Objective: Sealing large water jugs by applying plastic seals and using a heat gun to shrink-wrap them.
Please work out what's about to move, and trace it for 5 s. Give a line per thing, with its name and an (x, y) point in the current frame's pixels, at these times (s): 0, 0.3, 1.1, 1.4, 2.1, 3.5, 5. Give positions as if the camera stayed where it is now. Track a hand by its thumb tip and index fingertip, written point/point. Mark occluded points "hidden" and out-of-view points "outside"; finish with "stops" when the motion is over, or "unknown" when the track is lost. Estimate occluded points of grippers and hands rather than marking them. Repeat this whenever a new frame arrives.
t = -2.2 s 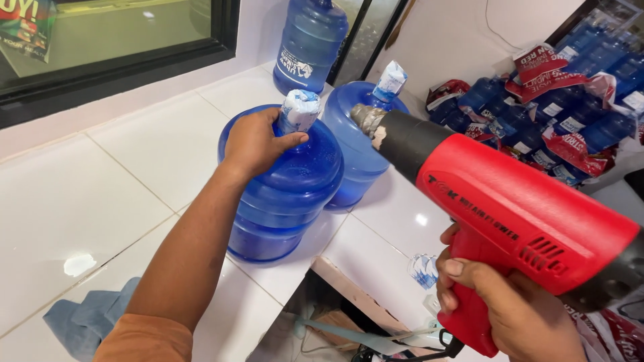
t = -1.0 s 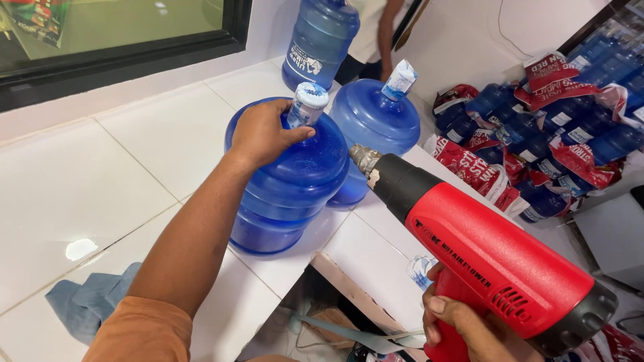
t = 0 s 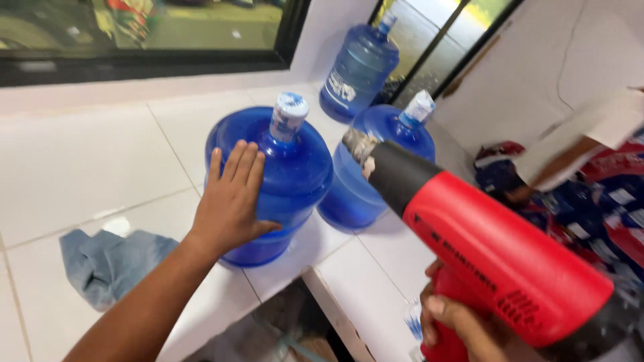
red and black heat gun: (483, 241) (470, 229) (484, 204) (465, 226) (465, 177) (454, 248) (452, 234)
large blue water jug: (267, 186) (273, 180) (273, 178) (266, 191) (271, 186) (269, 189) (275, 198)
left hand: (278, 229)/(262, 153) (319, 208)/(287, 156) (266, 142)/(258, 119) (283, 234)/(249, 161) (323, 215)/(289, 169) (312, 224)/(276, 161) (286, 240)/(265, 156)
right hand: (429, 298)/(433, 277) (426, 281)/(428, 264) (433, 254)/(435, 238) (423, 282)/(424, 265) (426, 236)/(420, 223) (415, 303)/(412, 287) (415, 293)/(412, 276)

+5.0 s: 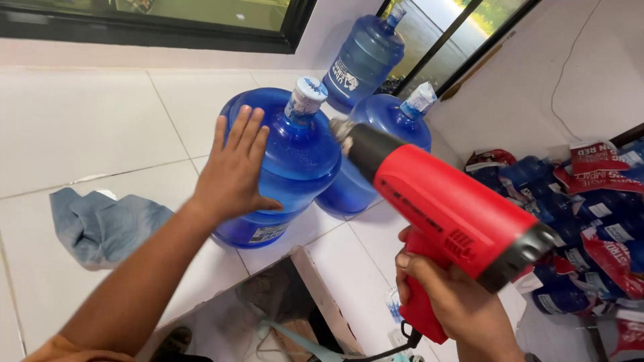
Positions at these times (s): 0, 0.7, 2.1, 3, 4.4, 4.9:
red and black heat gun: (441, 206) (422, 215) (412, 214) (428, 198) (455, 202) (494, 235)
large blue water jug: (274, 168) (271, 162) (266, 161) (260, 164) (269, 173) (271, 172)
left hand: (280, 210)/(267, 125) (316, 199)/(284, 138) (307, 201)/(268, 137) (312, 197)/(273, 136) (326, 202)/(291, 145) (288, 212)/(274, 135)
right hand: (401, 257)/(400, 243) (385, 262)/(386, 250) (379, 262)/(376, 251) (388, 252)/(389, 238) (409, 255)/(409, 239) (429, 277)/(432, 260)

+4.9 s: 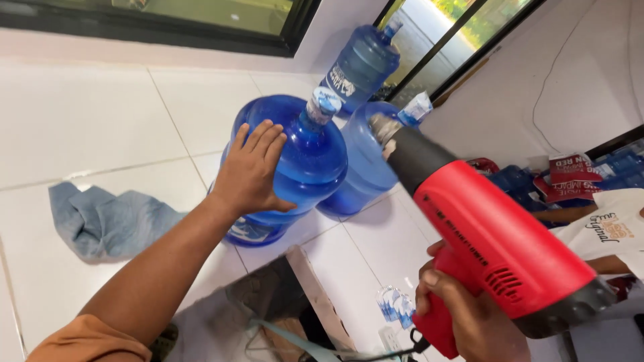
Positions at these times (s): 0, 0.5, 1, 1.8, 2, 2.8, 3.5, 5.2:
red and black heat gun: (488, 233) (457, 224) (411, 207) (435, 221) (449, 235) (398, 231) (390, 224) hidden
large blue water jug: (279, 171) (276, 172) (290, 161) (271, 167) (270, 168) (286, 163) (295, 164) (306, 97)
left hand: (293, 210)/(284, 135) (334, 198)/(306, 150) (271, 112)/(270, 102) (287, 143)/(267, 117) (290, 204)/(234, 157) (268, 181)/(278, 96) (310, 188)/(303, 122) (332, 97)/(312, 61)
right hand: (429, 270)/(431, 256) (410, 261)/(411, 248) (372, 242)/(375, 232) (389, 254)/(392, 241) (390, 272)/(398, 249) (348, 258)/(355, 245) (349, 254)/(357, 242) unknown

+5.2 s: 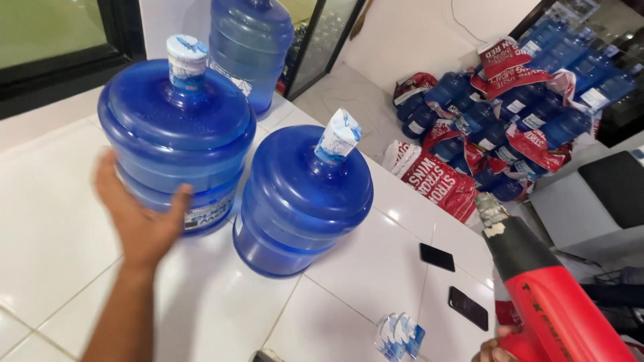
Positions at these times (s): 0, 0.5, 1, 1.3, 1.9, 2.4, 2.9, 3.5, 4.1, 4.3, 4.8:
red and black heat gun: hidden (607, 359) (542, 278) (515, 257) (504, 277) (510, 320) (514, 328) (511, 304) (564, 306) (591, 291) (573, 318)
large blue water jug: (300, 201) (305, 214) (306, 212) (304, 211) (305, 210) (303, 212) (304, 213) (308, 212) (314, 222) (315, 224) (313, 241)
left hand: (200, 194)/(127, 153) (348, 171)/(327, 152) (344, 168)/(321, 156) (345, 169)/(321, 156) (345, 171)/(321, 157) (344, 175)/(323, 158) (295, 253)/(303, 165) (316, 253)/(307, 175) (302, 262)/(313, 177) (315, 267)/(313, 182) (351, 284)/(319, 223)

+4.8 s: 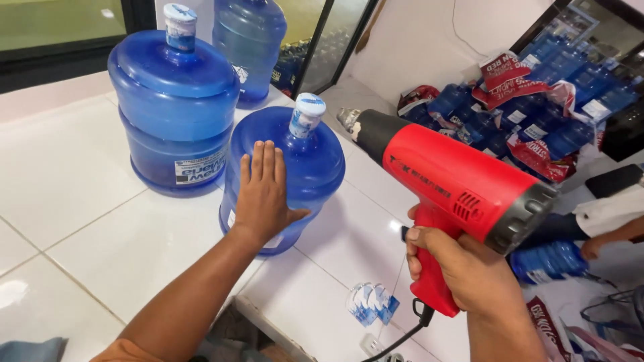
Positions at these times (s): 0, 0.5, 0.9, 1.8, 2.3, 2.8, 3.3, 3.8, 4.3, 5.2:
red and black heat gun: (451, 183) (426, 221) (417, 240) (468, 210) (476, 218) (440, 239) (439, 242) (423, 227) (430, 220) (411, 237)
large blue water jug: (282, 181) (281, 180) (287, 175) (299, 175) (273, 175) (279, 181) (289, 167) (292, 175) (294, 171) (284, 183)
left hand: (309, 213)/(278, 148) (284, 211)/(274, 141) (316, 212)/(295, 150) (302, 120)/(312, 109) (291, 166)/(261, 129) (304, 214)/(272, 146) (315, 205)/(298, 142) (327, 205)/(303, 143) (295, 201)/(293, 124) (290, 216)/(281, 136)
right hand: (413, 230)/(411, 217) (393, 263)/(392, 247) (384, 278)/(384, 265) (408, 248)/(413, 238) (416, 258)/(418, 244) (397, 278)/(396, 265) (394, 281)/(394, 268) (381, 262)/(387, 248) (385, 261)/(388, 245) (376, 279)/(376, 264)

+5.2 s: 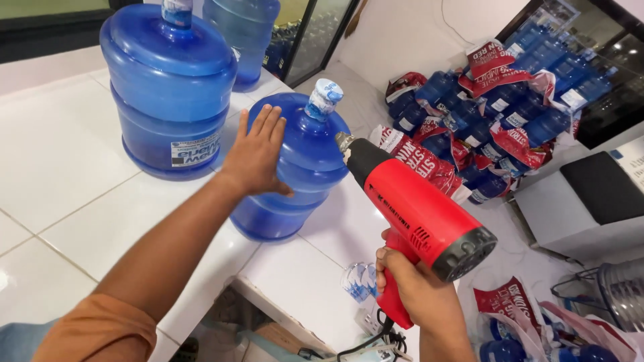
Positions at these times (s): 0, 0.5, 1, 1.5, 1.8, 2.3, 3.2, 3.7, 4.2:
red and black heat gun: (416, 213) (422, 219) (462, 236) (498, 255) (453, 230) (410, 227) (427, 234) (459, 227) (459, 182)
large blue water jug: (288, 167) (290, 169) (289, 170) (291, 172) (291, 171) (286, 168) (293, 177) (300, 171) (301, 164)
left hand: (293, 199)/(285, 121) (316, 199)/(291, 131) (305, 174)/(282, 123) (329, 131)/(305, 115) (329, 129)/(301, 117) (284, 196)/(285, 116) (314, 217)/(291, 142) (336, 202)/(309, 146) (291, 194)/(301, 119)
right hand: (384, 252)/(383, 239) (391, 259)/(391, 244) (412, 266)/(417, 253) (432, 277)/(440, 263) (403, 264)/(407, 250) (376, 263)/(377, 249) (399, 277)/(395, 264) (415, 256)/(417, 246) (412, 218)/(412, 209)

